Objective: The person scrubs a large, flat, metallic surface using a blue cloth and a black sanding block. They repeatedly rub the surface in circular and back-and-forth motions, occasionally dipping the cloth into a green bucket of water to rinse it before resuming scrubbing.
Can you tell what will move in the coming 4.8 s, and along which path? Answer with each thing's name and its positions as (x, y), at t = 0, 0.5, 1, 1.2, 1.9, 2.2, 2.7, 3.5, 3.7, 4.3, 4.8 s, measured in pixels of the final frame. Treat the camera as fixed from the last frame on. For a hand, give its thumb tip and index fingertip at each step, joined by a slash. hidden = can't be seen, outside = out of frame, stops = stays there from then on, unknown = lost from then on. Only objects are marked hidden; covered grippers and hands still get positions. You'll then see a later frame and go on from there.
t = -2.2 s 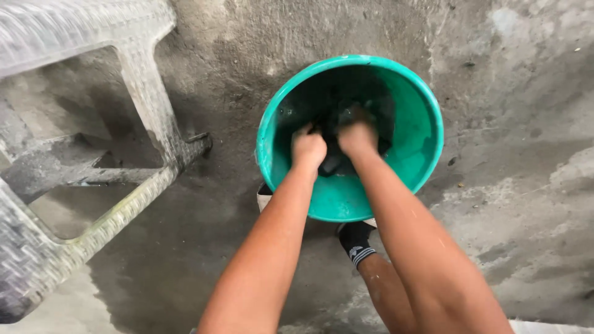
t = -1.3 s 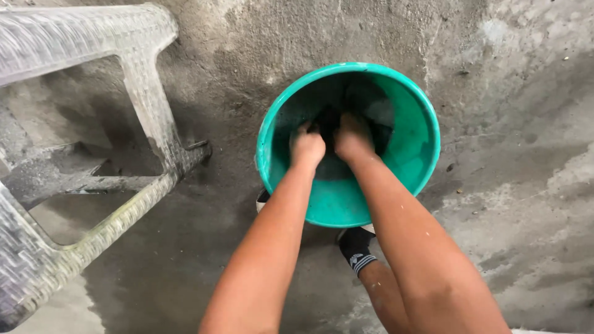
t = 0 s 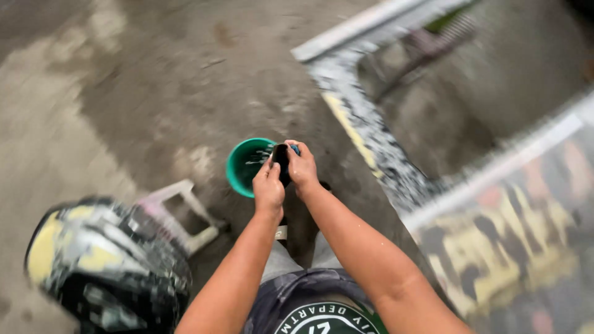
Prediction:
blue cloth: (294, 150) (469, 231) (500, 237) (570, 215) (584, 193) (494, 177) outside outside outside stops
black sanding block: (279, 158) (440, 202) (483, 217) (473, 226) (482, 217) (482, 222) (553, 154) (522, 212) (547, 165) (561, 145) (557, 146)
left hand: (277, 164)/(279, 153) (429, 208)/(435, 200) (470, 223)/(483, 212) (455, 232)/(475, 221) (480, 250)/(488, 226) (483, 255)/(490, 231) (549, 187)/(555, 164) (517, 242)/(523, 229) (544, 195)/(551, 175) (558, 172)/(563, 153) (556, 181)/(559, 160)
right hand: (290, 146)/(288, 142) (484, 240)/(498, 218) (470, 245)/(488, 227) (533, 213)/(556, 201) (550, 187)/(568, 176) (487, 195)/(492, 177) (560, 210)/(592, 216) (569, 212)/outside (564, 210)/(586, 208) (564, 209)/(590, 210) (566, 210)/(593, 211)

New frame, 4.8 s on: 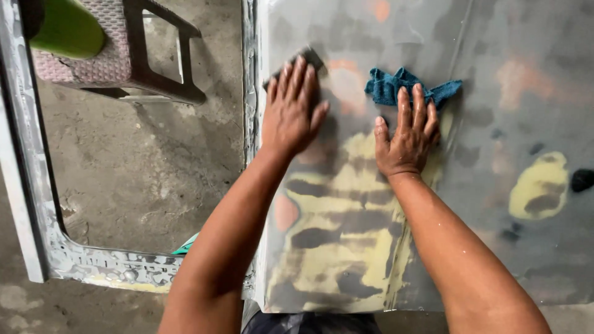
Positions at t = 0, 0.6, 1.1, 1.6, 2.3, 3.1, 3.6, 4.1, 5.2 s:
blue cloth: (408, 90) (416, 91) (417, 90) (416, 91) (416, 91) (416, 91) (418, 91) (429, 88) (481, 81)
black sanding block: (295, 71) (314, 79) (307, 80) (299, 74) (342, 168) (293, 72) (297, 75) (311, 83) (381, 74)
left hand: (334, 111)/(319, 73) (349, 114)/(333, 75) (344, 111)/(322, 74) (336, 112)/(317, 74) (361, 216)/(356, 175) (326, 108)/(310, 73) (334, 109)/(316, 73) (346, 121)/(330, 84) (418, 112)/(397, 69)
right hand: (379, 118)/(405, 88) (384, 116)/(415, 89) (382, 118)/(415, 89) (382, 118)/(415, 91) (382, 117)/(416, 89) (382, 117)/(416, 89) (383, 115)/(417, 87) (411, 121)/(426, 88) (445, 109)/(479, 78)

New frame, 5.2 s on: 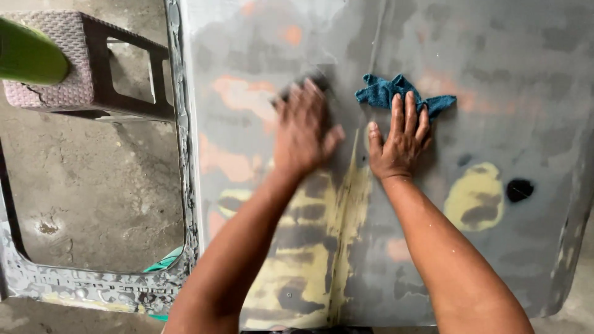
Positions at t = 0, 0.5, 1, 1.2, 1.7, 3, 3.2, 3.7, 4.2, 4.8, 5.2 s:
blue cloth: (400, 97) (402, 97) (401, 96) (401, 96) (402, 97) (402, 96) (400, 95) (402, 96) (404, 97) (404, 97) (381, 72)
black sanding block: (302, 94) (308, 85) (310, 77) (337, 146) (338, 159) (279, 62) (347, 161) (355, 145) (356, 132) (322, 167) (240, 170)
left hand: (340, 128)/(317, 88) (347, 119)/(321, 81) (345, 112)/(323, 72) (352, 194)/(347, 159) (334, 190)/(344, 158) (326, 97)/(290, 62) (359, 200)/(343, 148) (361, 202)/(358, 149) (367, 194)/(365, 137) (326, 215)/(323, 166) (270, 207)/(242, 170)
right hand: (371, 125)/(399, 94) (377, 125)/(399, 96) (376, 124)/(398, 95) (376, 126)/(397, 96) (377, 125)/(398, 97) (377, 124)/(399, 94) (376, 125)/(398, 95) (377, 124)/(398, 95) (379, 125)/(398, 97) (376, 125)/(399, 95) (338, 93)/(359, 56)

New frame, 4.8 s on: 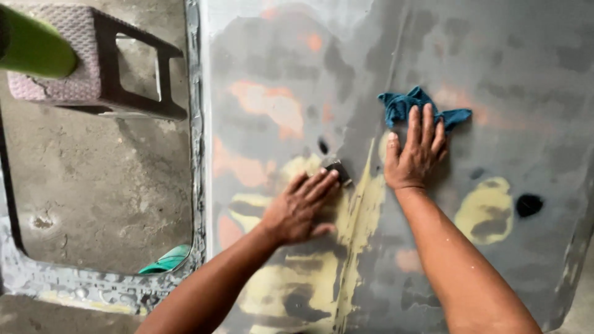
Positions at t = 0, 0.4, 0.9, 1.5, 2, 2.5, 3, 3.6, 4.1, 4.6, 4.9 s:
blue cloth: (420, 109) (398, 84) (215, 128) (270, 178) (289, 238) (307, 204) (331, 104) (223, 62) (329, 72) (337, 74) (343, 67)
black sanding block: (335, 175) (251, 175) (233, 200) (235, 201) (230, 203) (231, 202) (246, 142) (237, 128) (262, 77) (309, 120) (245, 32)
left hand: (337, 225)/(335, 175) (280, 214)/(253, 175) (263, 237)/(240, 202) (258, 242)/(238, 206) (253, 244)/(234, 204) (255, 244)/(236, 204) (268, 185)/(248, 145) (267, 169)/(242, 131) (283, 125)/(262, 84) (316, 154)/(306, 104) (288, 68)/(245, 30)
right hand: (390, 135)/(414, 107) (353, 102)/(376, 67) (215, 180)/(208, 152) (271, 215)/(260, 191) (307, 241)/(300, 225) (295, 225)/(311, 200) (312, 137)/(317, 105) (228, 101)/(214, 74) (323, 108)/(327, 79) (325, 102)/(335, 75) (328, 92)/(353, 64)

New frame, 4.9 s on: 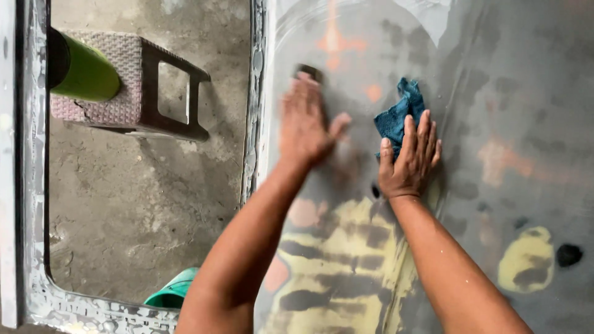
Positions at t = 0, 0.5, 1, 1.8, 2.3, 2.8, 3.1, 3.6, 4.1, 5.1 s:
blue cloth: (401, 118) (403, 114) (413, 115) (412, 115) (407, 125) stops
black sanding block: (308, 80) (367, 104) (375, 131) (380, 122) (358, 60) (312, 47) (326, 67) (298, 48) (346, 65) (362, 152)
left hand: (348, 115)/(307, 77) (372, 141)/(350, 96) (383, 182)/(382, 128) (377, 162)/(375, 109) (358, 100)/(362, 65) (341, 87)/(323, 51) (336, 106)/(329, 69) (332, 87)/(311, 53) (358, 108)/(347, 67) (364, 187)/(355, 140)

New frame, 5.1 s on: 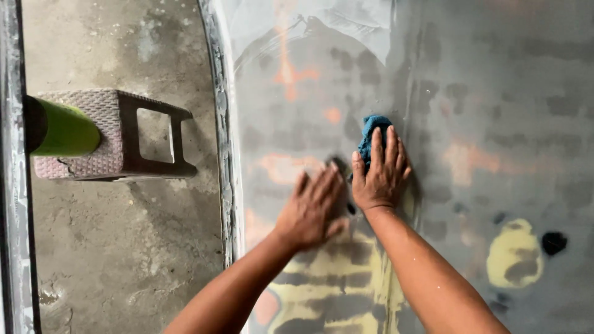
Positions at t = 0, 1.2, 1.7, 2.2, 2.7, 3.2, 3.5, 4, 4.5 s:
black sanding block: (333, 171) (261, 102) (264, 114) (315, 112) (320, 159) (296, 170) (242, 113) (245, 129) (264, 231)
left hand: (340, 205)/(325, 160) (294, 132)/(271, 104) (298, 140)/(267, 112) (336, 155)/(321, 119) (331, 202)/(321, 161) (321, 217)/(299, 176) (281, 143)/(252, 114) (280, 157)/(249, 128) (299, 277)/(269, 241)
right hand: (356, 154)/(378, 129) (354, 156)/(378, 129) (355, 155)/(378, 129) (357, 154)/(377, 129) (355, 156)/(378, 130) (354, 157)/(378, 129) (355, 157)/(378, 130) (356, 157)/(379, 129) (350, 146)/(370, 117)

